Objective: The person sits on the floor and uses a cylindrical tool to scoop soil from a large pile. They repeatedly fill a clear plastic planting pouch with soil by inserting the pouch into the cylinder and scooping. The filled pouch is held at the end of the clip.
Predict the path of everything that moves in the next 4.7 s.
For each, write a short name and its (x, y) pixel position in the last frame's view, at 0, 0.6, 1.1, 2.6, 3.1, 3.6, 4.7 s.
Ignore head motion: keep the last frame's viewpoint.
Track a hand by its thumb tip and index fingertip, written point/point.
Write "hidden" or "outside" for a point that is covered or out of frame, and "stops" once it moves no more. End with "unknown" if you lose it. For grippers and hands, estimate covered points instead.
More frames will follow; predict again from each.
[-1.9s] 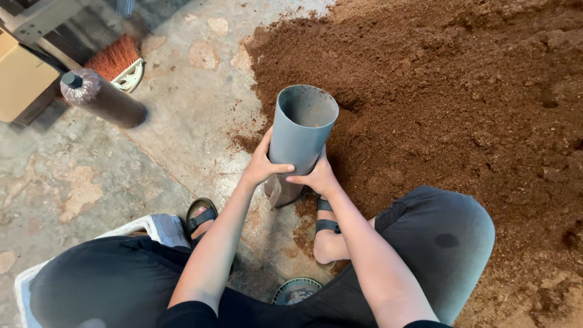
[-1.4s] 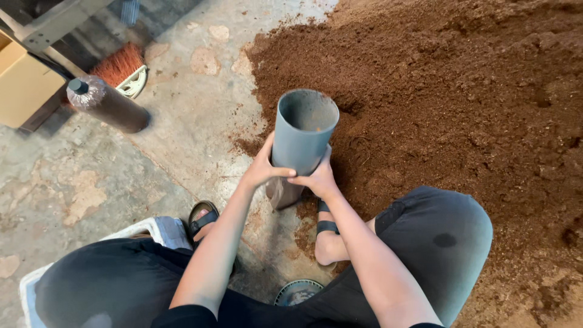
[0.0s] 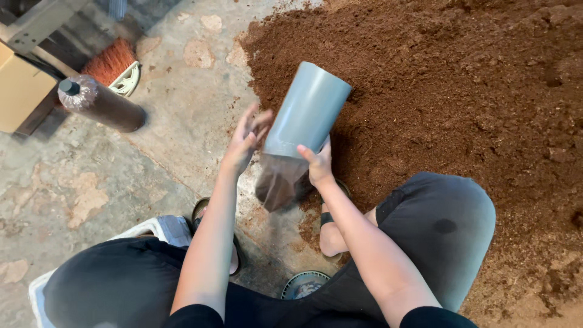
gray plastic cylinder scoop: (306, 111) (306, 154) (309, 154) (326, 124) (329, 121) (324, 120) (304, 120)
clear plastic planting pouch: (279, 182) (281, 219) (285, 218) (301, 180) stops
left hand: (255, 135)/(258, 103) (271, 214)/(273, 210) (295, 170)/(284, 174) (315, 140)/(305, 149) (320, 145)/(312, 143) (308, 160)/(301, 121) (304, 169)/(283, 114)
right hand: (293, 143)/(316, 124) (295, 167)/(321, 171) (294, 163)/(317, 171) (311, 130)/(328, 141) (312, 128)/(341, 136) (306, 159)/(333, 125) (294, 169)/(318, 126)

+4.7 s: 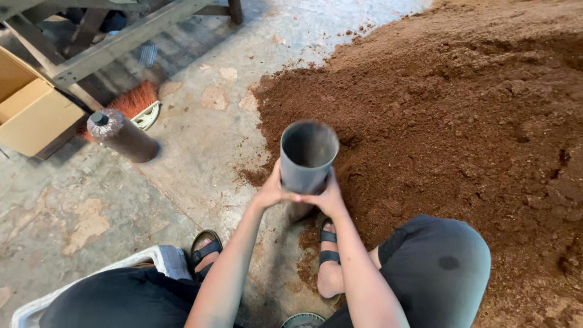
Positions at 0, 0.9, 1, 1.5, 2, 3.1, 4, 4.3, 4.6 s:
gray plastic cylinder scoop: (307, 158) (310, 155) (308, 155) (300, 159) (299, 172) (290, 172) (319, 157) (322, 155) (320, 144)
clear plastic planting pouch: (300, 210) (295, 207) (291, 204) (292, 213) (280, 236) (266, 230) (294, 205) (291, 207) (298, 200)
left hand: (305, 202)/(288, 152) (304, 191)/(287, 150) (304, 191)/(286, 149) (279, 183)/(278, 171) (283, 181)/(277, 224) (287, 187)/(280, 186) (318, 176)/(307, 173) (318, 178)/(308, 165) (313, 181)/(305, 144)
right hand: (296, 201)/(319, 164) (293, 196)/(322, 165) (290, 194)/(319, 163) (288, 187)/(304, 184) (297, 192)/(298, 196) (283, 196)/(288, 198) (313, 172)/(322, 177) (313, 177)/(323, 174) (308, 183)/(329, 156)

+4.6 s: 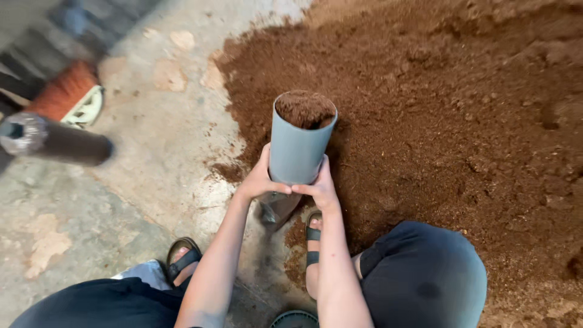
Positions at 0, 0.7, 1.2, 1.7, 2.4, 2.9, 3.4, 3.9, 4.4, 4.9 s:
gray plastic cylinder scoop: (301, 139) (291, 176) (274, 169) (266, 172) (272, 180) (271, 170) (281, 175) (290, 171) (289, 200) (307, 181)
clear plastic planting pouch: (279, 210) (278, 236) (276, 226) (274, 219) (274, 224) (269, 229) (268, 234) (274, 245) (264, 251) (273, 239)
left hand: (293, 189)/(282, 140) (292, 225)/(262, 171) (282, 219)/(249, 163) (280, 217)/(242, 168) (282, 224)/(244, 174) (280, 216)/(243, 163) (281, 224)/(256, 165) (277, 209)/(271, 183) (284, 202)/(275, 209) (295, 192)/(288, 195)
right hand: (289, 188)/(313, 151) (332, 183)/(323, 161) (295, 186)/(288, 180) (296, 186)/(295, 185) (303, 182)/(300, 185) (285, 216)/(306, 167) (266, 227)/(290, 182) (283, 204)/(298, 183) (294, 209)/(280, 222) (291, 198)/(308, 206)

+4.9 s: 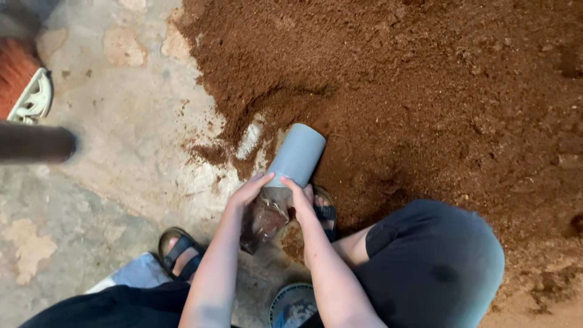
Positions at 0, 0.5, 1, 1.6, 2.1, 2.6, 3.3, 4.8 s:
gray plastic cylinder scoop: (296, 156) (299, 131) (300, 121) (304, 120) (304, 115) (297, 117) (262, 147) (275, 161)
clear plastic planting pouch: (266, 220) (269, 201) (267, 190) (273, 190) (271, 186) (267, 190) (265, 193) (261, 237)
left hand: (283, 170)/(277, 172) (274, 149)/(275, 150) (279, 145)/(276, 140) (291, 152)/(279, 139) (288, 141)/(277, 127) (280, 156)/(269, 127) (264, 211)/(241, 147) (295, 188)/(272, 185)
right hand: (281, 176)/(300, 180) (274, 150)/(302, 157) (273, 138)/(302, 146) (284, 145)/(306, 142) (283, 140)/(302, 135) (275, 156)/(299, 134) (266, 206)/(275, 143) (283, 175)/(278, 180)

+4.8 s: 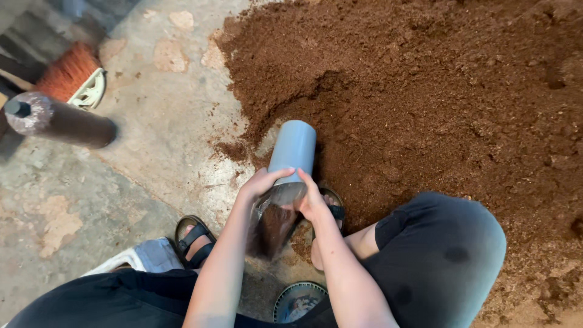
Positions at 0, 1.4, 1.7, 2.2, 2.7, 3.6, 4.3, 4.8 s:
gray plastic cylinder scoop: (292, 152) (312, 126) (314, 124) (316, 117) (301, 130) (293, 137) (295, 125) (304, 153)
clear plastic planting pouch: (274, 221) (284, 190) (285, 188) (289, 184) (291, 192) (283, 195) (280, 200) (280, 222)
left hand: (310, 170)/(288, 174) (298, 147)/(292, 150) (302, 145)/(297, 148) (303, 157)/(295, 124) (294, 182)/(282, 127) (293, 182)/(271, 120) (284, 156)/(272, 151) (301, 167)/(286, 171)
right hand: (298, 166)/(292, 176) (296, 133)/(319, 145) (298, 133)/(322, 145) (291, 157)/(324, 129) (283, 184)/(309, 138) (270, 183)/(300, 143) (282, 158)/(299, 147) (301, 162)/(303, 183)

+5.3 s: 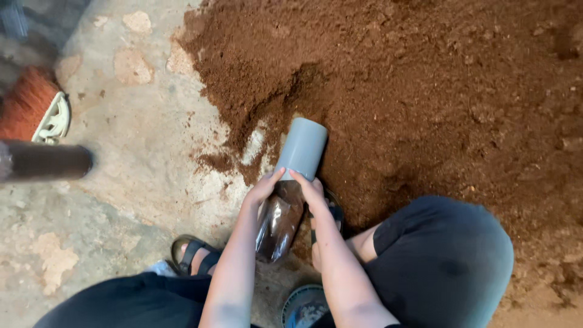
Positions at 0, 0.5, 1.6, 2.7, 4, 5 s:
gray plastic cylinder scoop: (302, 149) (302, 132) (306, 119) (294, 151) (316, 167) (331, 135)
clear plastic planting pouch: (280, 221) (279, 205) (283, 194) (286, 208) (273, 229) (290, 208)
left hand: (295, 166)/(289, 172) (286, 150)/(287, 157) (293, 145)/(288, 148) (289, 204)/(271, 140) (302, 186)/(297, 179) (316, 166)/(306, 140)
right hand: (284, 169)/(303, 177) (282, 150)/(303, 159) (289, 143)/(306, 147) (281, 207)/(298, 157) (291, 187)/(314, 192) (305, 163)/(329, 154)

